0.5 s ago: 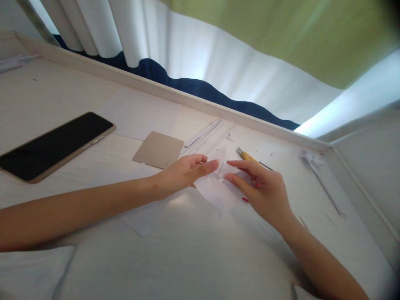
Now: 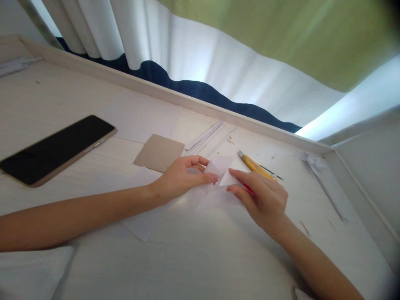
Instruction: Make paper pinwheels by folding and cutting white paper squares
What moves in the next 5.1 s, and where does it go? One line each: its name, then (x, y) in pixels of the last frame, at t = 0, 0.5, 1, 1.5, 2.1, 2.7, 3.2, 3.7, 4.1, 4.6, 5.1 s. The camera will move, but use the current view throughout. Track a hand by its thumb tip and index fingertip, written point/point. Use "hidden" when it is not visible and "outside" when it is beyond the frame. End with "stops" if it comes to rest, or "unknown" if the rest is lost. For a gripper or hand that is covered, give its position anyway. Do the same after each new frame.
white paper pinwheel: (219, 181) (216, 183) (214, 186) (214, 186) (214, 188) (216, 190) (219, 181) (219, 181) (219, 180) (218, 184) (216, 181)
left hand: (220, 179)/(216, 171) (221, 177)/(215, 179) (221, 176)/(216, 178) (219, 179)/(218, 177) (216, 187)/(215, 180) (219, 182)/(215, 169) (219, 183)/(218, 173) (220, 182)/(222, 175) (220, 180)/(218, 175) (218, 184)/(219, 181) (219, 180)/(218, 178)
right hand: (227, 189)/(228, 174) (231, 189)/(226, 181) (229, 192)/(218, 184) (222, 189)/(224, 180) (221, 186)/(231, 178) (221, 183)/(224, 167) (226, 177)/(237, 163) (227, 179)/(239, 163) (231, 179)/(244, 159) (231, 187)/(227, 189) (227, 189)/(223, 190)

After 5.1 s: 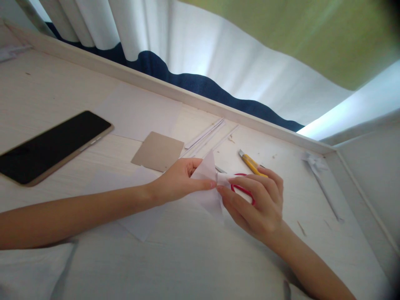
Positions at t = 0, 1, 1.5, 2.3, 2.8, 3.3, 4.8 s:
white paper pinwheel: (215, 183) (213, 180) (213, 180) (206, 197) (203, 200) (202, 199) (201, 210)
left hand: (218, 183)/(217, 180) (218, 183)/(222, 171) (217, 180)/(220, 170) (206, 200)/(209, 181) (203, 203)/(206, 184) (203, 202)/(205, 182) (203, 209)/(202, 198)
right hand: (226, 192)/(222, 193) (225, 197)/(220, 181) (226, 197)/(219, 178) (214, 207)/(215, 175) (207, 201)/(206, 184) (207, 199)/(209, 188) (206, 209)/(207, 195)

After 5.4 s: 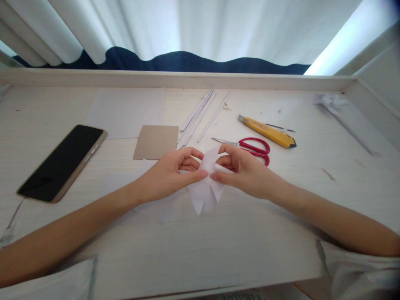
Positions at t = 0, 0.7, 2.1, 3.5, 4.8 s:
left hand: (208, 176)/(206, 164) (207, 176)/(206, 174) (203, 190)/(215, 162) (207, 184)/(209, 175) (207, 178)/(213, 172)

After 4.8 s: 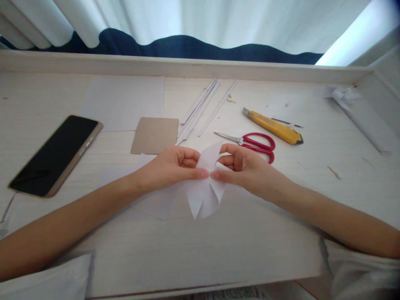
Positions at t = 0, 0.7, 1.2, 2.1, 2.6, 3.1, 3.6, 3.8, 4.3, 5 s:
white paper pinwheel: (208, 180) (208, 178) (207, 177) (209, 182) (200, 167) (204, 169) (206, 169) (208, 172) (210, 176) (211, 179)
left hand: (209, 175)/(215, 169) (210, 178)/(214, 167) (208, 178)/(208, 169) (211, 182)/(216, 172) (206, 168)/(210, 161) (210, 172)/(214, 163) (212, 174)/(216, 164) (211, 180)/(218, 166) (213, 185)/(218, 168) (212, 184)/(218, 173)
right hand: (213, 177)/(212, 161) (213, 176)/(213, 153) (212, 179)/(213, 155) (215, 183)/(214, 160) (216, 195)/(211, 198) (214, 176)/(212, 176) (215, 175)/(217, 169) (213, 178)/(217, 154) (212, 186)/(213, 162) (215, 186)/(212, 162)

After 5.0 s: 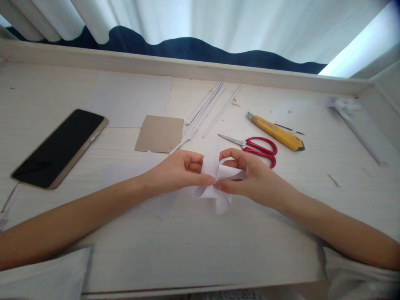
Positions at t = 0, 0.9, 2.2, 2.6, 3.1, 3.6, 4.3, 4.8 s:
white paper pinwheel: (215, 179) (215, 161) (235, 152) (236, 156) (232, 144) (230, 143) stops
left hand: (216, 185)/(222, 174) (215, 165)/(218, 160) unknown
right hand: (218, 186)/(216, 162) (222, 167)/(224, 172) (240, 159)/(238, 156) (328, 131)/(325, 129) (312, 139)/(309, 141) (259, 160)/(244, 149) (247, 159)/(234, 149) (248, 156)/(236, 147)

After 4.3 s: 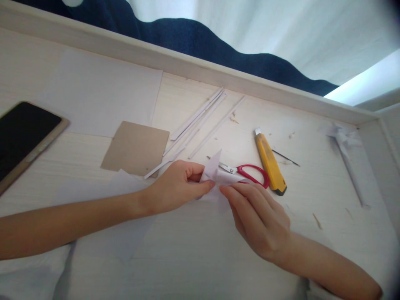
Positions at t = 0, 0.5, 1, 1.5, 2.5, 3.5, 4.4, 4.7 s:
right hand: (234, 204)/(220, 190) (236, 202)/(223, 189) (232, 203)/(224, 189) (228, 205)/(221, 192) (217, 196)/(217, 191) (217, 195)/(217, 185) (225, 199)/(216, 190) (220, 198)/(216, 191)

